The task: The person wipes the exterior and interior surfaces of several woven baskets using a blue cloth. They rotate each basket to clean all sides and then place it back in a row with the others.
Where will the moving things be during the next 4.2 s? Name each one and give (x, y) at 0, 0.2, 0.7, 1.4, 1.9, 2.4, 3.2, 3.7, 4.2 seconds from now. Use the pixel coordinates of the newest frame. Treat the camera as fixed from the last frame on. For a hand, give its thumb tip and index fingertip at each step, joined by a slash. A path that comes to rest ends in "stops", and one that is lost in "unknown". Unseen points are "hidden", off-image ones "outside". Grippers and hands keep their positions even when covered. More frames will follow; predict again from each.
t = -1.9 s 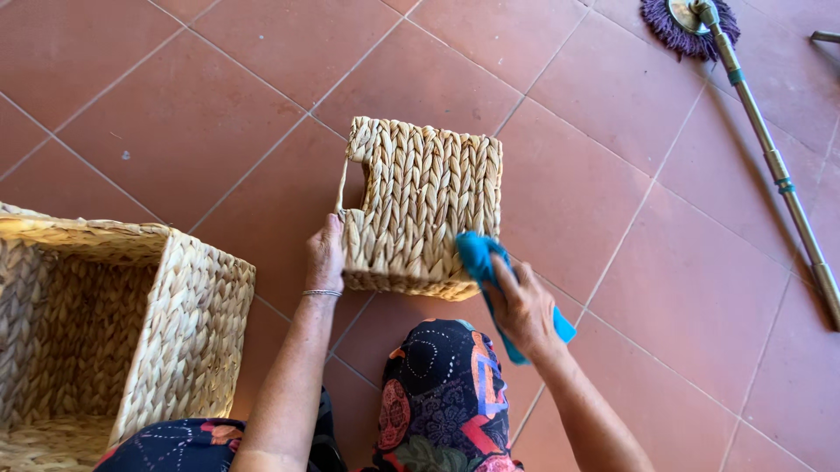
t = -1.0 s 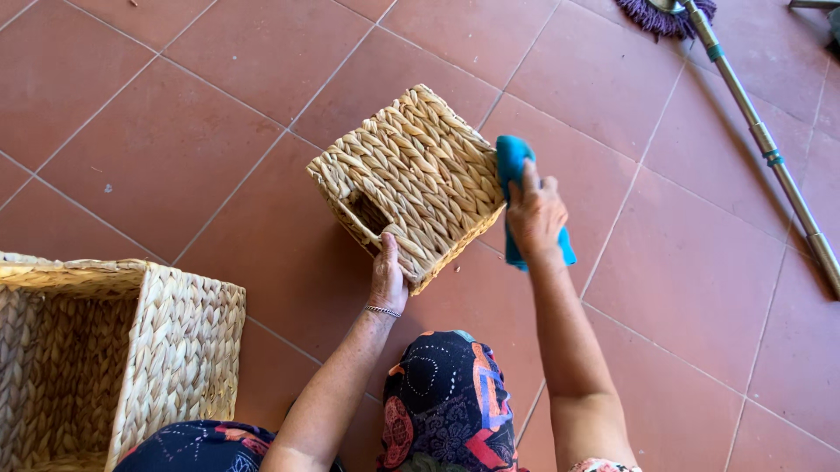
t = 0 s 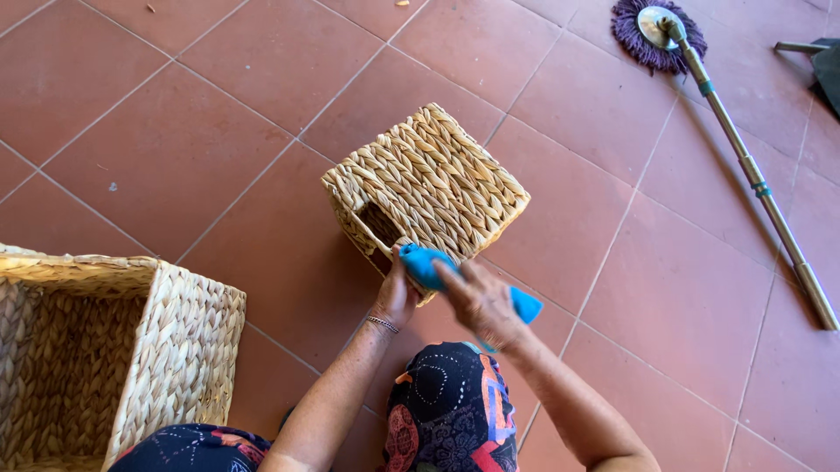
small woven basket: (425, 199) (420, 201) (421, 202) (435, 202) (396, 192) (398, 204) (398, 204) (397, 207) (391, 215)
blue cloth: (462, 285) (532, 219) (480, 200) (444, 247) (502, 194) (430, 244) (399, 232) (402, 254) (378, 168)
left hand: (393, 247)/(424, 247) (400, 247)/(428, 243) (403, 253)/(432, 250) (327, 176)/(360, 170) (414, 281)/(409, 235) (341, 232)/(360, 225) (337, 234)/(366, 230) (331, 236)/(367, 233) (326, 236)/(358, 225)
right hand: (454, 282)/(439, 258) (510, 204)/(517, 181) (463, 194)/(458, 168) (424, 249)/(416, 219) (487, 179)/(500, 152) (408, 255)/(390, 229) (371, 233)/(353, 208) (373, 260)/(361, 230) (350, 161)/(355, 144)

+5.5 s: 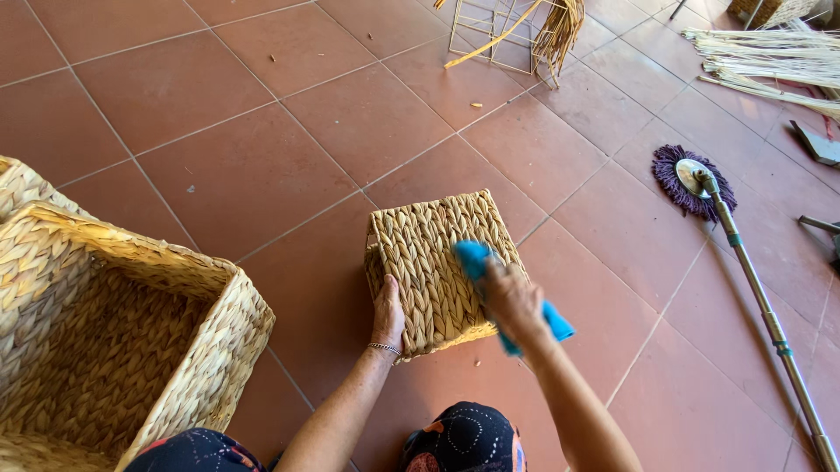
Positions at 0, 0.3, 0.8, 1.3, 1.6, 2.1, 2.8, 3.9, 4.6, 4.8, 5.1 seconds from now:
small woven basket: (444, 273) (451, 271) (442, 275) (446, 273) (445, 277) (482, 311) (463, 296) (460, 284) (464, 282) (462, 284) (468, 281)
blue cloth: (509, 296) (471, 305) (537, 304) (509, 327) (530, 330) (543, 301) (539, 326) (516, 307) (480, 259) (513, 240) (437, 242)
left hand: (387, 276)/(402, 271) (388, 276)/(406, 275) (389, 277)/(399, 272) (388, 276)/(399, 270) (380, 257)/(396, 257) (441, 278)/(442, 300) (418, 319)/(439, 310) (413, 300)/(423, 302) (409, 299)/(421, 299) stops
right hand: (481, 282)/(486, 262) (454, 302)/(452, 272) (514, 283)/(527, 265) (490, 319)/(481, 290) (504, 319)/(510, 294) (537, 308)/(554, 299) (525, 308)/(542, 287) (494, 292)/(499, 275) (466, 252)/(471, 229) (499, 215)/(509, 209) (421, 232)/(427, 213)

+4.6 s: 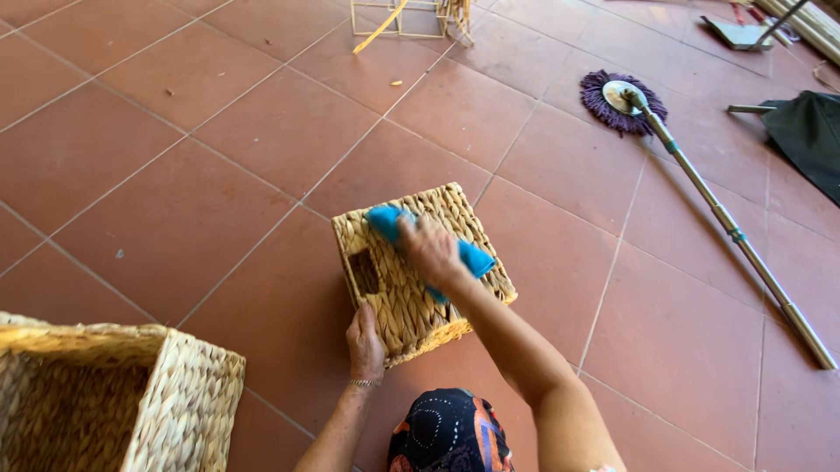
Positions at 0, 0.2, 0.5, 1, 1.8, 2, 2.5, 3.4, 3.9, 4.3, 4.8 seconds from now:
small woven basket: (417, 273) (416, 276) (421, 271) (417, 267) (414, 272) (414, 271) (420, 272) (425, 275) (445, 232) (425, 260) (427, 280)
blue cloth: (427, 246) (456, 218) (381, 240) (423, 300) (423, 334) (487, 319) (463, 332) (481, 201) (549, 247) (544, 293) (439, 250)
left hand: (365, 305)/(380, 301) (363, 304)/(374, 298) (360, 305)/(377, 299) (357, 300)/(375, 298) (352, 299)/(369, 297) (357, 301)/(371, 296) (361, 301)/(376, 297) (356, 253)/(364, 255) (384, 285)/(395, 265) (361, 283)/(377, 276) (359, 296)/(369, 302)
right hand: (411, 243)/(409, 219) (435, 197)/(444, 188) (361, 234)/(363, 213) (409, 302)/(403, 275) (416, 345)/(398, 318) (463, 308)/(459, 283) (452, 340)/(434, 308) (461, 191)/(470, 177) (553, 233)/(549, 224) (533, 278)/(542, 259) (413, 255)/(404, 225)

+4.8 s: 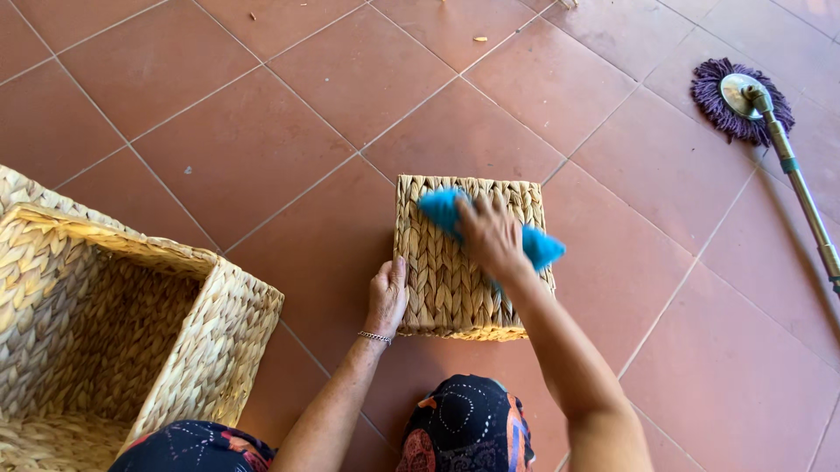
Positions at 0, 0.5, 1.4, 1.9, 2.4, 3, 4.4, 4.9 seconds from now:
small woven basket: (470, 258) (470, 252) (469, 258) (464, 260) (462, 257) (462, 261) (467, 267) (452, 273)
blue cloth: (488, 231) (470, 312) (500, 293) (517, 277) (515, 204) (541, 275) (551, 268) (476, 277)
left hand: (399, 261)/(407, 269) (396, 256)/(415, 262) (402, 260)/(418, 265) (401, 260)/(413, 262) (400, 256)/(412, 258) (399, 258)/(410, 259) (376, 279)/(383, 288) (363, 285)/(374, 288)
right hand: (461, 231)/(458, 198) (461, 320)/(439, 285) (500, 283)/(478, 246) (495, 273)/(517, 234) (503, 191)/(533, 163) (528, 255)/(547, 230) (551, 249)/(561, 233) (474, 267)/(466, 238)

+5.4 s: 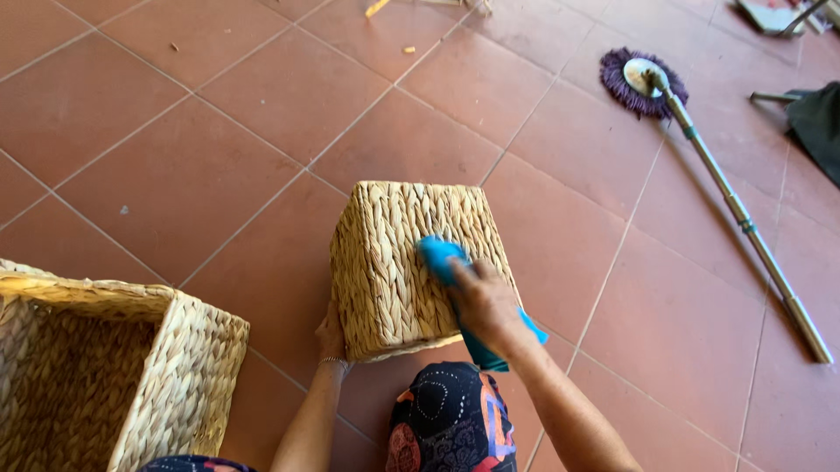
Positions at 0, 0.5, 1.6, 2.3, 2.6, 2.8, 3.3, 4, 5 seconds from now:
small woven basket: (420, 270) (419, 271) (427, 261) (433, 253) (427, 258) (423, 258) (426, 260) (438, 258) (407, 257)
blue cloth: (475, 302) (488, 224) (441, 294) (483, 321) (510, 255) (525, 266) (452, 227) (533, 292) (479, 233)
left hand: (331, 302)/(346, 304) (332, 302)/(345, 307) (340, 291)/(353, 299) (341, 290)/(354, 298) (340, 293)/(352, 299) (341, 293)/(354, 300) (344, 291)/(355, 297) (361, 269)/(370, 276) (352, 241)/(344, 258)
right hand: (460, 289)/(449, 264) (479, 203)/(485, 187) (431, 289)/(424, 259) (478, 312)/(473, 285) (496, 239)/(498, 219) (517, 249)/(523, 230) (443, 212)/(432, 189) (525, 272)/(529, 253) (462, 223)/(459, 205)

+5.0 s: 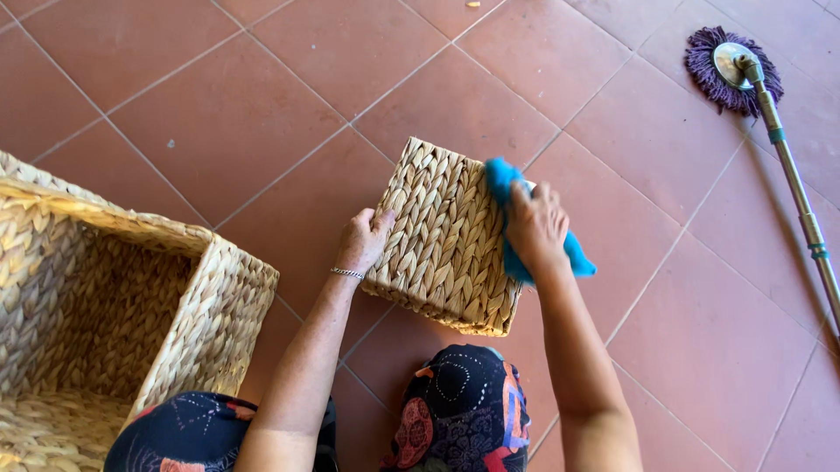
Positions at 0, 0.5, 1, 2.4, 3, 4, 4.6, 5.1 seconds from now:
small woven basket: (446, 236) (449, 236) (459, 225) (455, 222) (468, 234) (264, 145) outside outside
blue cloth: (528, 223) (527, 219) (561, 216) (499, 236) (563, 230) (487, 240) (303, 207) (344, 221)
left hand: (393, 211)/(382, 227) (394, 215)/(395, 222) (394, 212)/(397, 225) (382, 231)/(387, 251) (405, 231)/(413, 237) (390, 219)/(335, 186) (28, 245)/outside (145, 159)/(144, 157)
right hand: (511, 209)/(511, 190) (516, 206)/(521, 189) (562, 203)/(571, 189) (478, 234)/(471, 205) (558, 221)/(564, 213) (478, 211)/(479, 186) (278, 196)/(277, 170) (316, 212)/(316, 185)

